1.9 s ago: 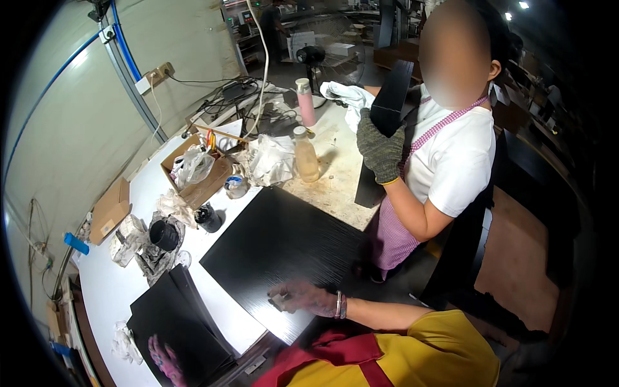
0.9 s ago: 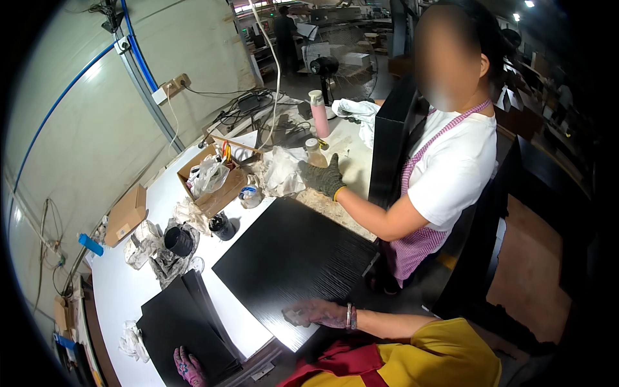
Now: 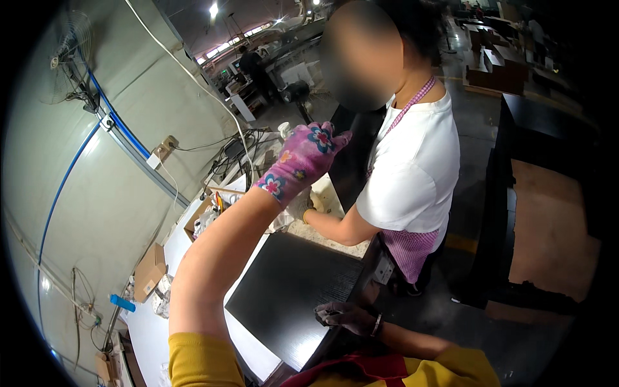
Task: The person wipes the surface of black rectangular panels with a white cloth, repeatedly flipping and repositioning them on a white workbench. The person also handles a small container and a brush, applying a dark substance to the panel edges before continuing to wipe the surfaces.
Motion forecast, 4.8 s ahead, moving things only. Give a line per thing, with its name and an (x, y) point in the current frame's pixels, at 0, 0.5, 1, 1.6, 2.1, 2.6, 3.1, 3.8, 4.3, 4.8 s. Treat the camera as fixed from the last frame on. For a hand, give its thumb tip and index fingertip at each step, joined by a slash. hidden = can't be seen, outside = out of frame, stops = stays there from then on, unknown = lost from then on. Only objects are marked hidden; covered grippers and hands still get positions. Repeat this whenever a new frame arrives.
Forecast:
small stained sponge applicator: (327, 315) (325, 314) (314, 319) (233, 337) (203, 346) (214, 346) (174, 351) (179, 347) (217, 301) (219, 311)
left hand: (334, 150)/(345, 136) (346, 141)/(355, 132) (297, 144)/(303, 131) (195, 384)/(189, 376) (178, 377)/(171, 372) (191, 362)/(180, 356) (206, 372)/(196, 361) stops
right hand: (327, 321)/(315, 310) (325, 319)/(315, 310) (315, 323)/(303, 315) (232, 340)/(231, 329) (198, 347)/(200, 337) (209, 343)/(212, 336) (174, 352)/(173, 346) (180, 349)/(180, 344) (217, 304)/(214, 296) (219, 312)/(214, 305)

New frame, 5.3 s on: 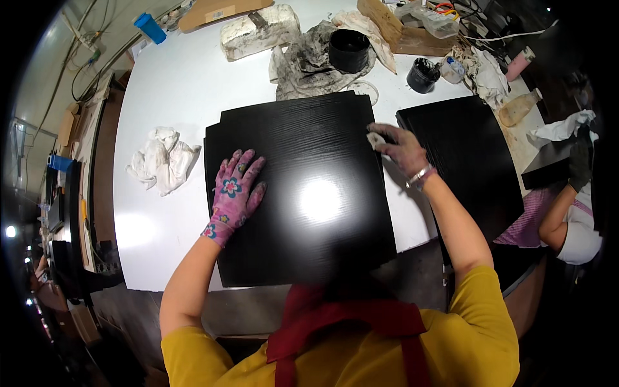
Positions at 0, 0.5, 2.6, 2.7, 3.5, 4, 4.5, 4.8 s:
small stained sponge applicator: (375, 140) (401, 266) (211, 269) (218, 274) (209, 181) (213, 242) (213, 115) (212, 124)
left hand: (260, 184)/(260, 158) (258, 178)/(258, 153) (330, 261)/(328, 237) (330, 258)/(326, 232) (315, 253)/(309, 225) (316, 255)/(311, 227) (315, 257)/(308, 228) (300, 254)/(292, 227)
right hand: (377, 145)/(370, 127) (407, 275)/(401, 254) (228, 272)/(212, 263) (231, 280)/(219, 276) (215, 182)/(207, 181) (223, 244)/(211, 245) (215, 116)/(208, 112) (214, 124)/(209, 117)

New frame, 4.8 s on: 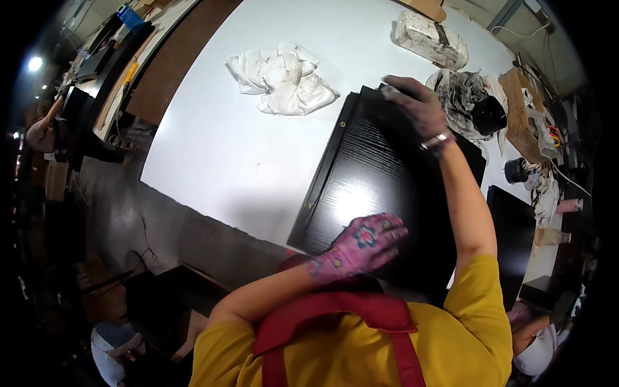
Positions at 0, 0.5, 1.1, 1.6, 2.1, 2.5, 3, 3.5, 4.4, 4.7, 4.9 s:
white cloth: (281, 78) (297, 81) (326, 109) (320, 69) (320, 99) (310, 141) (270, 248) (257, 161) (286, 215) (267, 202) (295, 180)
small stained sponge applicator: (389, 93) (428, 191) (377, 199) (373, 199) (388, 192) (389, 187) (383, 182) (430, 225) (419, 222) (416, 224) (415, 225)
left hand: (386, 252)/(397, 227) (302, 91)/(299, 67) (362, 152)/(359, 147) (367, 70)/(367, 66) (372, 104)/(376, 93) (352, 179)/(350, 169) (292, 267)/(293, 258) (272, 143)/(267, 120) (304, 232)/(313, 220) (296, 200)/(306, 185) (310, 213)/(323, 203)
right hand: (394, 96)/(388, 83) (445, 195)/(433, 177) (377, 207)/(376, 191) (374, 207)/(373, 189) (396, 196)/(388, 180) (397, 192)/(391, 173) (394, 181)/(386, 167) (449, 225)/(434, 206) (436, 219)/(419, 201) (434, 220)/(416, 203) (433, 223)/(414, 206)

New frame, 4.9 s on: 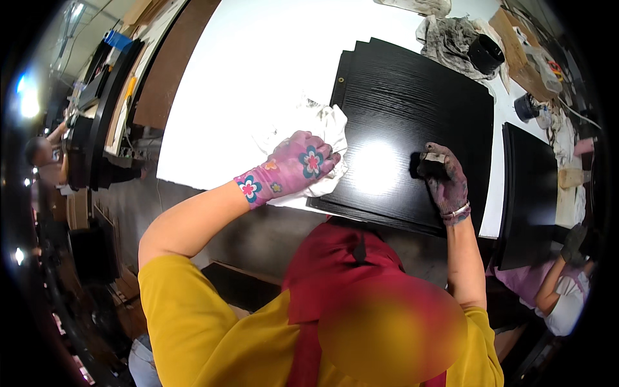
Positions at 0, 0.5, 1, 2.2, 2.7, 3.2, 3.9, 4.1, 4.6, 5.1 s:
white cloth: (305, 140) (323, 93) (297, 45) (251, 103) (251, 103) (251, 103) (251, 103) (251, 103) (251, 103) (341, 86)
small stained sponge applicator: (433, 164) (431, 167) (433, 166) (498, 210) (498, 223) (537, 290) (509, 246) (484, 202) (479, 116) (477, 174)
black wood-grain panel: (411, 134) (411, 134) (411, 134) (422, 142) (432, 146) (516, 201) (527, 201) stops
black wood-grain panel: hidden hidden hidden hidden hidden (434, 142) (426, 142) (418, 144) (402, 142) (402, 142)
left hand: (325, 169)/(336, 157) (329, 111)/(348, 99) (324, 39)/(328, 35) (310, 169)/(308, 161) (343, 168)/(344, 166) (476, 230)/(468, 219) (474, 130)/(475, 112) (417, 75)/(409, 52) (376, 111)/(378, 83) (334, 94)/(342, 67)
right hand: (451, 157)/(429, 145) (448, 166)/(427, 153) (448, 168)/(432, 157) (507, 210)/(500, 193) (512, 231)/(506, 212) (543, 302)/(545, 277) (521, 249)/(517, 230) (498, 208)/(491, 191) (491, 116)/(485, 108) (491, 175)/(480, 160)

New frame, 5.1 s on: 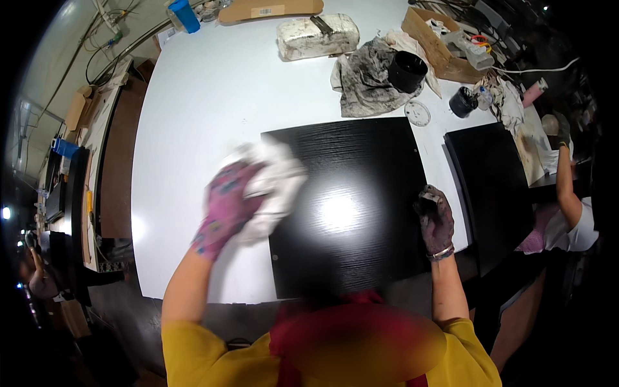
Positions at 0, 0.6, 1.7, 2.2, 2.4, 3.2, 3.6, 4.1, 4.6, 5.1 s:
white cloth: (266, 186) (260, 161) (286, 280) (297, 273) (218, 287) (354, 157) (255, 148) (196, 171) stops
small stained sponge applicator: (427, 203) (425, 200) (401, 170) (404, 172) (405, 193) (391, 263) (410, 252) (425, 246) stops
left hand: (263, 195)/(260, 166) (265, 155)/(256, 135) (301, 292)/(285, 268) (314, 289)/(306, 269) (212, 292)/(191, 275) (361, 145)/(366, 125) (269, 127)/(263, 111) (366, 119)/(359, 119) (364, 118)/(360, 119) (327, 115)/(321, 110)
right hand: (441, 199)/(427, 187) (444, 197)/(430, 184) (409, 162)/(397, 157) (412, 162)/(398, 156) (409, 186)/(396, 181) (394, 261)/(380, 258) (415, 252)/(400, 243) (433, 244)/(422, 240) (433, 246)/(418, 230) (437, 242)/(420, 229)

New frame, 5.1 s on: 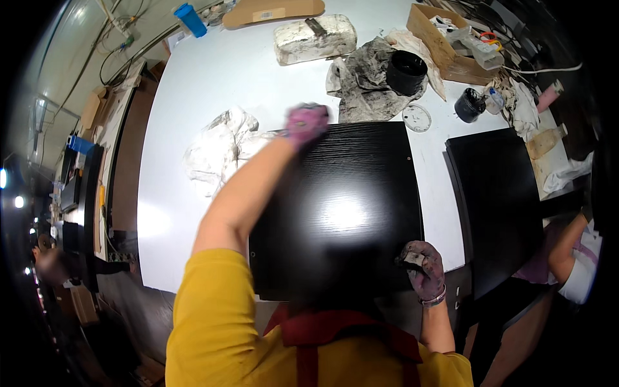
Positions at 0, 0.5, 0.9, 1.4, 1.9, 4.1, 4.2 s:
small stained sponge applicator: (413, 260) (428, 220) (299, 131) (274, 126) (405, 117) (418, 283) (417, 281)
left hand: (326, 121)/(321, 115) (257, 159)/(259, 142) (320, 213)/(320, 183) (323, 214)/(323, 183) (312, 214)/(315, 185) (312, 217)/(320, 193) (313, 217)/(321, 193)
right hand: (425, 262)/(410, 246) (443, 213)/(423, 201) (298, 130)/(300, 117) (275, 129)/(278, 120) (402, 124)/(402, 112) (413, 291)/(423, 276) (412, 288)/(422, 272)

